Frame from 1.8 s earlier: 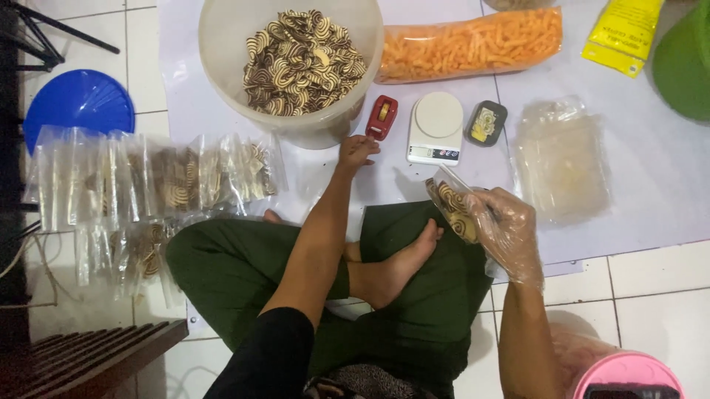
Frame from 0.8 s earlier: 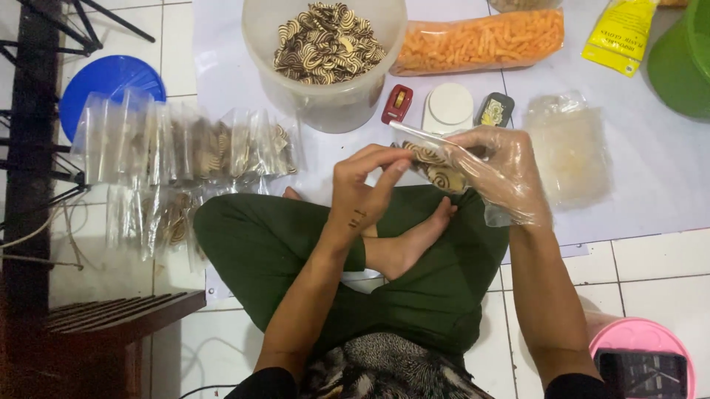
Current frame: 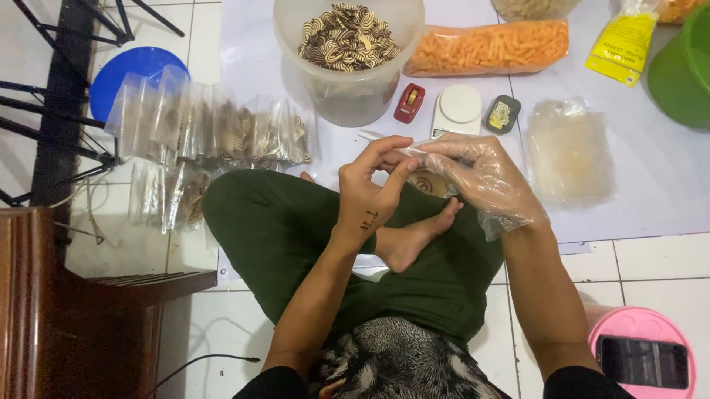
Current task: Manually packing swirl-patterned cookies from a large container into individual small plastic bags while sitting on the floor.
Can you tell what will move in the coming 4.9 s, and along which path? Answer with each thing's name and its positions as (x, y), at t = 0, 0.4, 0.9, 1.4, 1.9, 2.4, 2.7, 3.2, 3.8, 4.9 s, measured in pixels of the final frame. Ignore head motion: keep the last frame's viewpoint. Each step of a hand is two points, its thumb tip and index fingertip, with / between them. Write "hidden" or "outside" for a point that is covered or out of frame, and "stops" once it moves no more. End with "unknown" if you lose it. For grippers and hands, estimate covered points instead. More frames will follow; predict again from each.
clear bag packed with swirl cookies: (416, 168) (415, 179) (383, 179) (351, 206) (259, 137) (230, 111) (221, 113) (233, 106) (234, 117) (234, 117)
clear small plastic bag: hidden hidden hidden hidden hidden hidden hidden hidden (553, 166) (429, 190)
left hand: (415, 160)/(413, 139) (413, 176)/(403, 160) (390, 177)/(361, 154) (331, 209)/(329, 196) (223, 150)/(228, 150) (207, 108)/(208, 108) (201, 112)/(183, 98) (273, 109)/(246, 87) (387, 137)/(391, 132) (428, 187)/(425, 152)
right hand: (429, 162)/(416, 152) (422, 176)/(410, 169) (392, 176)/(391, 176) (322, 210)/(327, 206) (337, 148)/(331, 141) (340, 158)/(338, 152) (348, 166)/(345, 162) (487, 130)/(484, 126) (554, 178)/(578, 170) (454, 168)/(442, 188)

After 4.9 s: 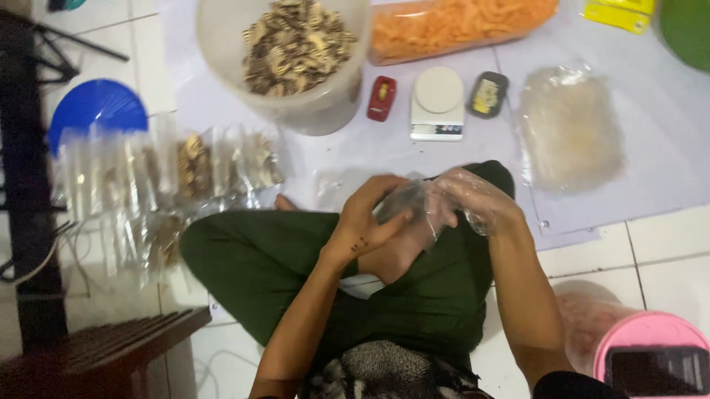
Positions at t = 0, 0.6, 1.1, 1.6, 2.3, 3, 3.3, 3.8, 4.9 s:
clear small plastic bag: (415, 213) (365, 193) (359, 204) (316, 191) (347, 217) (367, 243) (369, 255) (393, 244) (432, 136)
left hand: (410, 216)/(403, 175) (341, 199)/(319, 177) (317, 197)/(319, 206) (342, 210)/(322, 221) (365, 249)/(356, 259) (350, 263)/(351, 273) (355, 272)/(353, 285) (370, 247)/(367, 251) (376, 100)/(376, 110)
right hand: (441, 181)/(432, 203) (397, 171)/(394, 165) (396, 163)/(399, 160) (331, 222)/(335, 223) (376, 225)/(371, 223) (363, 260)/(376, 242) (385, 258)/(386, 260) (427, 223)/(418, 214) (450, 130)/(443, 128)

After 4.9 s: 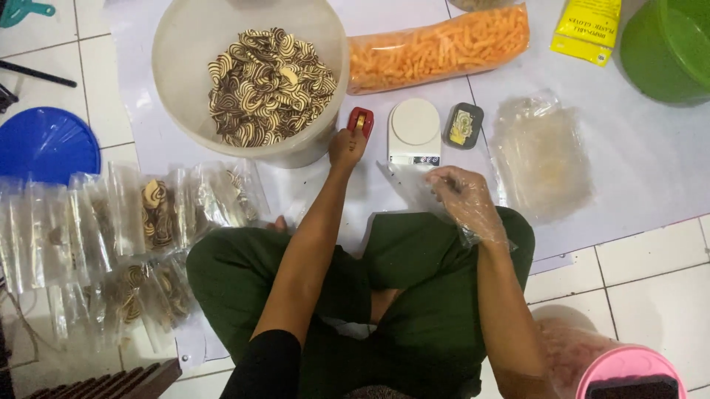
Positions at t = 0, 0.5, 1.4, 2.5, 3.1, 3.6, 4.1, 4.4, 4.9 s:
clear small plastic bag: (416, 186) (418, 189) (398, 191) (384, 216) (381, 206) (374, 216) (369, 211) (369, 204) (357, 192)
left hand: (354, 129)/(354, 137) (360, 142)/(359, 146) (356, 171)/(361, 174) (262, 153)/(276, 158) (276, 143)/(293, 161) (375, 200)/(359, 199) (342, 198)/(344, 188) (342, 191)/(344, 183) (335, 186)/(336, 173)
right hand: (434, 181)/(427, 179) (432, 183)/(425, 181) (412, 184)/(409, 178) (421, 178)/(420, 188) (412, 175)/(408, 185) (382, 199)/(381, 195) (386, 192)/(375, 183) (399, 177)/(386, 159) (480, 106)/(483, 104)

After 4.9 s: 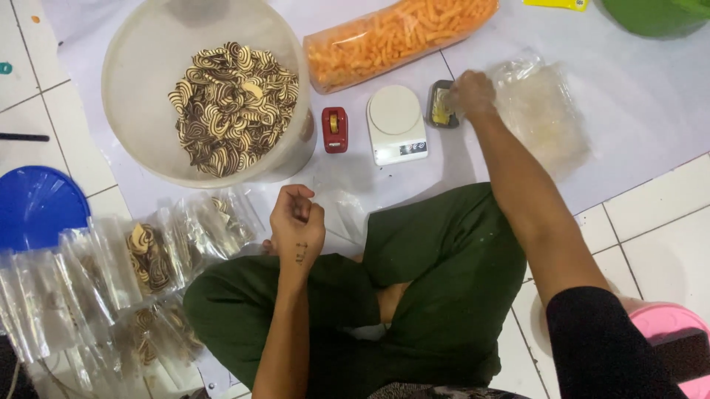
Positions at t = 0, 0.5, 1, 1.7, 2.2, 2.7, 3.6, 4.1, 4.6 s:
clear small plastic bag: (338, 213) (337, 211) (333, 204) (327, 233) (299, 240) (285, 248) (77, 133) (140, 118) (154, 117)
small yellow sachet: (446, 103) (444, 103) (402, 125) hidden hidden (295, 263) (100, 165) hidden hidden
left hand: (315, 210)/(314, 198) (315, 211)/(314, 201) (310, 207)/(307, 196) (314, 227)/(295, 213) (295, 249)/(269, 211) (279, 263)/(251, 222) (13, 132)/outside (108, 122)/(71, 86) (113, 117)/(77, 88)
right hand: (457, 95)/(460, 92) (451, 98)/(457, 98) (407, 118)/(409, 116) (342, 227)/(318, 220) (321, 240)/(288, 232) (326, 242)/(268, 225) (198, 144)/(207, 128) (205, 54)/(203, 53) (208, 28)/(224, 34)

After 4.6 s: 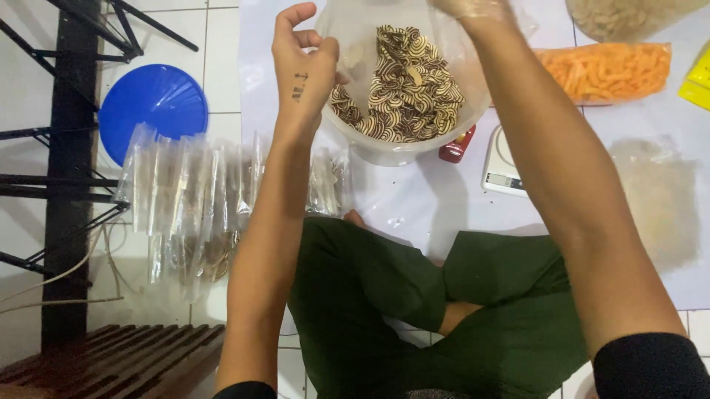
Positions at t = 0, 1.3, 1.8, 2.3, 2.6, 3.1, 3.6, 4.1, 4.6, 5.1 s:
left hand: (329, 47)/(310, 9) (329, 46)/(312, 7) (314, 43)/(296, 5) (313, 44)/outside (316, 46)/(299, 1) (318, 47)/(302, 5) (322, 43)/(294, 3) (311, 42)/outside (311, 45)/(287, 1) (301, 44)/(276, 0)
right hand: outside/(421, 9) (386, 18)/(404, 17) unknown

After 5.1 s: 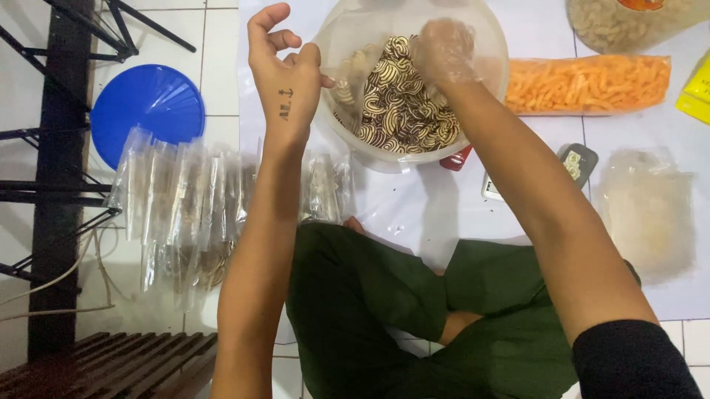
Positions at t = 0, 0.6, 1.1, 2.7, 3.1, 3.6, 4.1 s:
right hand: (415, 46)/(430, 53) (380, 83)/(366, 71) (405, 76)/(424, 91) (444, 43)/(424, 29) (424, 97)/(420, 91) (413, 115)/(395, 100) (451, 87)/(447, 80)

